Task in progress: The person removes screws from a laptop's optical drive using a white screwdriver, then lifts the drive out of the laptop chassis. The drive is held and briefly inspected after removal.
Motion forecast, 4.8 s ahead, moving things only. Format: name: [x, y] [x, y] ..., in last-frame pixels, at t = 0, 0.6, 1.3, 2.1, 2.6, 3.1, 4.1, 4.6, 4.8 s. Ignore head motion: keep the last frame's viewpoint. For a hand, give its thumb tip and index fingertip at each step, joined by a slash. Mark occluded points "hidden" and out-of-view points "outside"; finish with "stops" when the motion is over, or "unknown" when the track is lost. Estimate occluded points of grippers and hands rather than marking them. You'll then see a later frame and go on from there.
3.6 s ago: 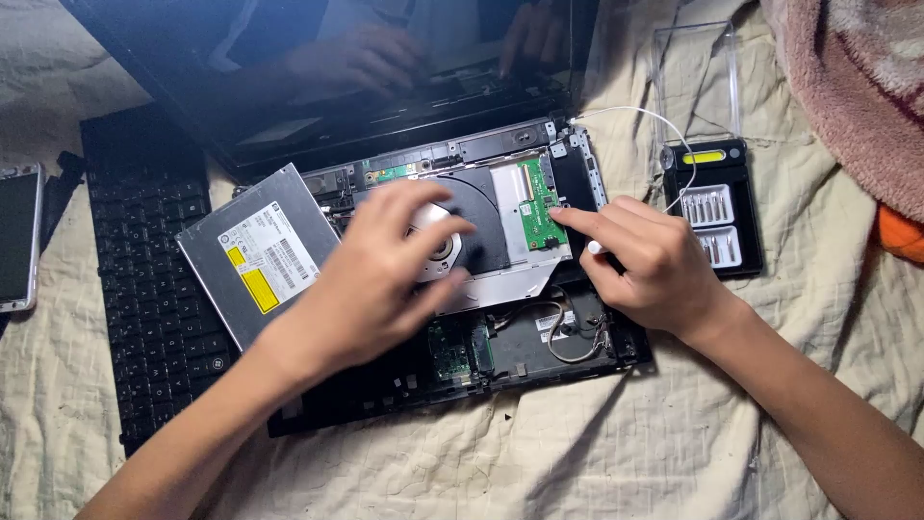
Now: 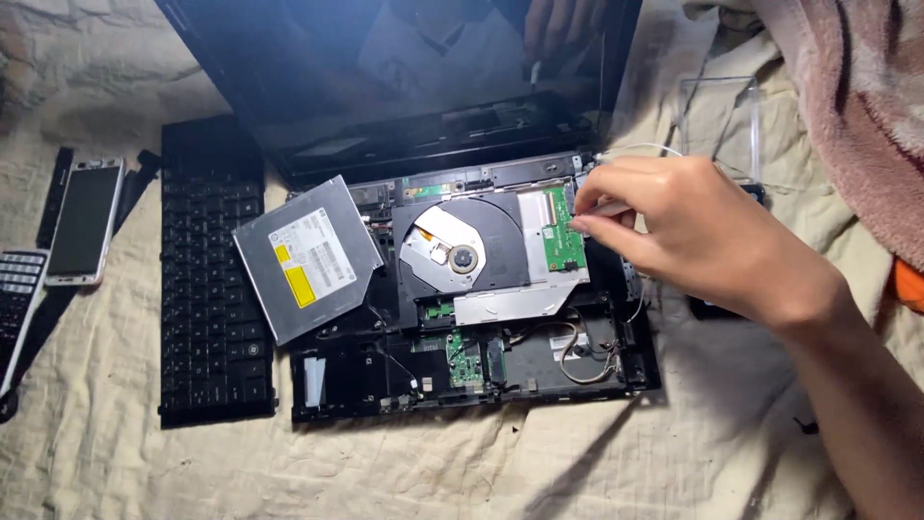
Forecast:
white precision screwdriver: [612, 208] [595, 219] hidden hidden hidden hidden hidden hidden hidden
right hand: [576, 230]/[583, 223] [578, 210]/[574, 195] [553, 259]/[555, 249] [548, 278]/[514, 237] [546, 274]/[541, 247] [546, 269]/[551, 250] [544, 272]/[554, 255] [553, 269]/[557, 257] [566, 233]/[564, 216]

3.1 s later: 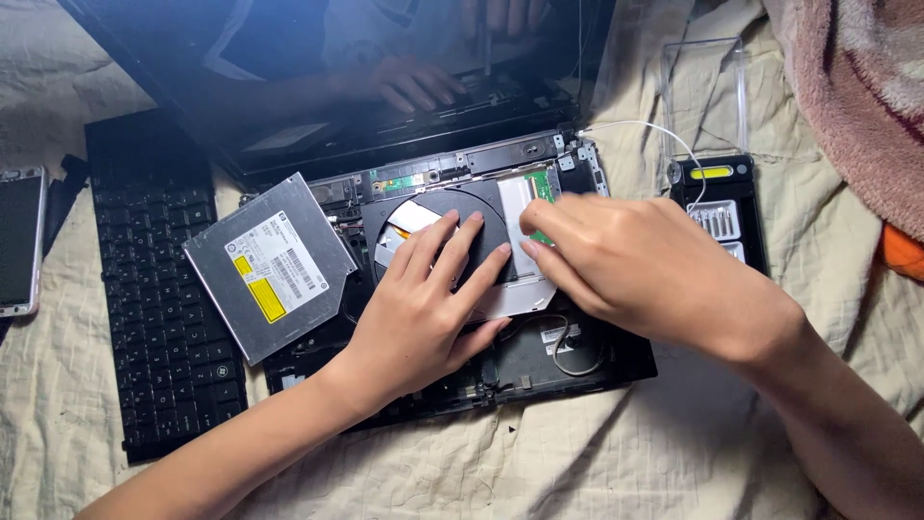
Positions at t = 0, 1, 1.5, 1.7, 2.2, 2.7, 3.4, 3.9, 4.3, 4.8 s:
white precision screwdriver: hidden hidden hidden hidden [582, 146] [607, 146] hidden hidden hidden [560, 155]
right hand: [534, 254]/[538, 233] [533, 257]/[541, 238] [542, 253]/[545, 239] [554, 214]/[551, 195] [563, 135]/[560, 127] [586, 128]/[580, 114] [548, 120]/[548, 106] [548, 118]/[541, 104] [556, 122]/[543, 109] [555, 147]/[533, 118]

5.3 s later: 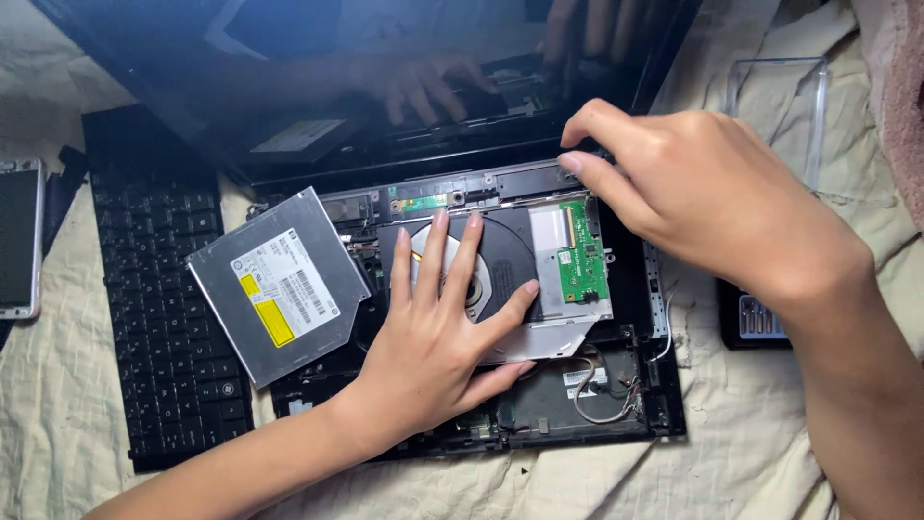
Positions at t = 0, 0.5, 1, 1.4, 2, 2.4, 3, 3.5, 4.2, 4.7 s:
right hand: [577, 164]/[581, 145] [598, 179]/[579, 151] [605, 182]/[591, 154] [597, 189]/[578, 163] [591, 171]/[593, 161] [592, 184]/[573, 153] [603, 175]/[592, 155] [601, 176]/[586, 158] [588, 177]/[594, 161] [602, 189]/[563, 157]

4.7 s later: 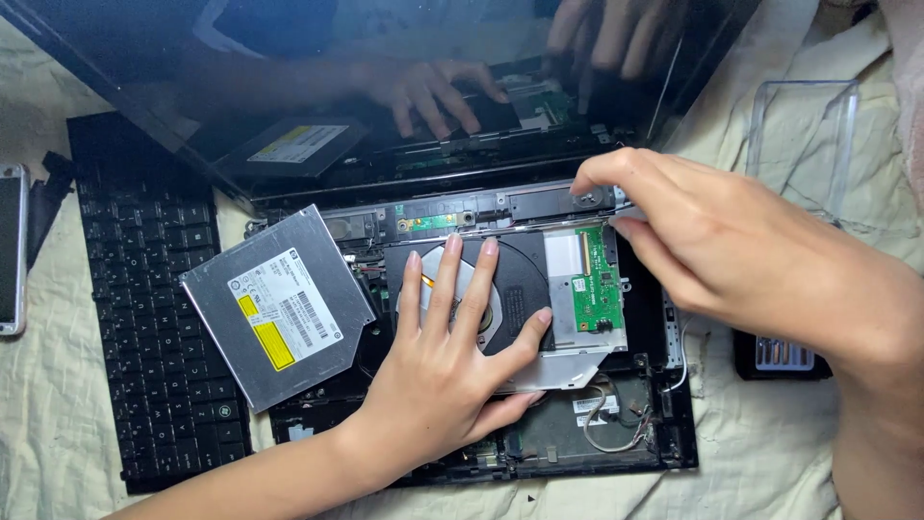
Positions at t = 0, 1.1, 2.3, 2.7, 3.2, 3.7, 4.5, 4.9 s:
right hand: [624, 223]/[585, 187] [597, 218]/[609, 199] [592, 213]/[605, 193] [619, 222]/[602, 188] [621, 223]/[601, 176] [635, 228]/[606, 189] [614, 201]/[639, 196] [609, 207]/[621, 167]

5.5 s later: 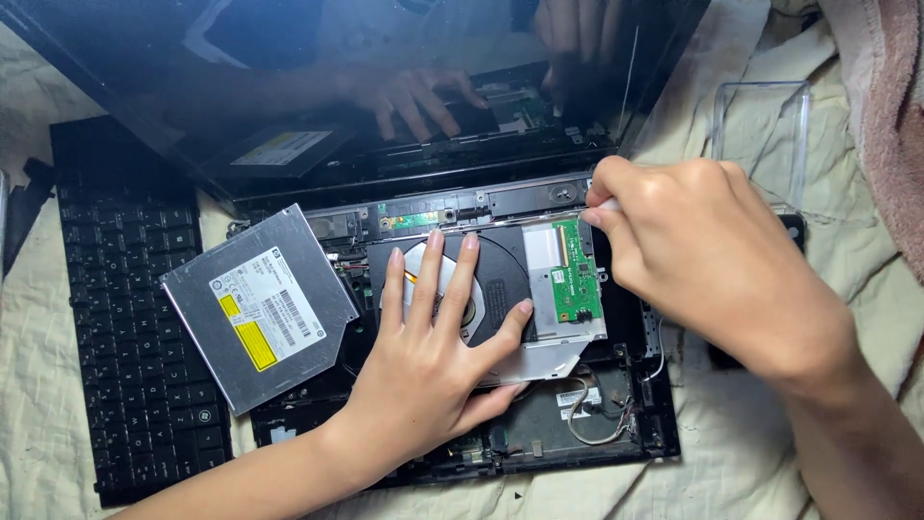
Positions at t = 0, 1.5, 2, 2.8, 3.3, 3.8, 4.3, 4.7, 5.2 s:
white precision screwdriver: [609, 207] [667, 170] [649, 148] [610, 190] [609, 205] [608, 227] [571, 490] [579, 513] outside
left hand: [529, 386]/[525, 306] [524, 386]/[530, 306] [526, 386]/[531, 305] [527, 386]/[529, 307] [522, 387]/[528, 307] [526, 393]/[532, 312] [459, 417]/[482, 390] [452, 420]/[466, 402] [424, 366]/[437, 360]
right hand: [599, 212]/[624, 220] [617, 181]/[636, 180] [602, 148]/[628, 189] [602, 199]/[571, 189] [590, 199]/[586, 196] [563, 252]/[567, 233] [526, 473]/[517, 456] [504, 497]/[494, 456] [527, 509]/[496, 427]

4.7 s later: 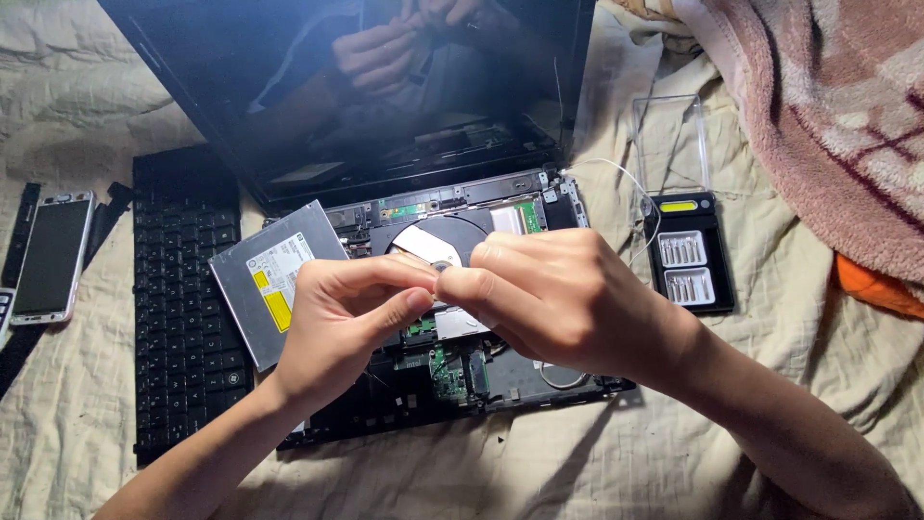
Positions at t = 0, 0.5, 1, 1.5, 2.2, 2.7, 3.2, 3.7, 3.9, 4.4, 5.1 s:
white precision screwdriver: [502, 302] [508, 314] [501, 264] [492, 262] [497, 264] [506, 262] [503, 267] [503, 264] [504, 262] [504, 252] [569, 252]
left hand: [430, 298]/[441, 293] [409, 262]/[420, 268] [442, 270]/[439, 265] [442, 275]/[436, 271] [440, 279]/[427, 274] [430, 274]/[428, 272] [433, 279]/[431, 273] [432, 277]/[430, 271] [428, 277]/[426, 270] [429, 275]/[423, 266] [490, 337]/[490, 265]
right hand: [453, 290]/[450, 282] [465, 287]/[447, 250] [463, 292]/[475, 274] [459, 287]/[467, 267] [458, 280]/[466, 265] [464, 283]/[476, 261] [460, 290]/[475, 270] [458, 286]/[472, 270] [456, 291]/[471, 266] [477, 266]/[477, 257] [551, 271]/[565, 262]

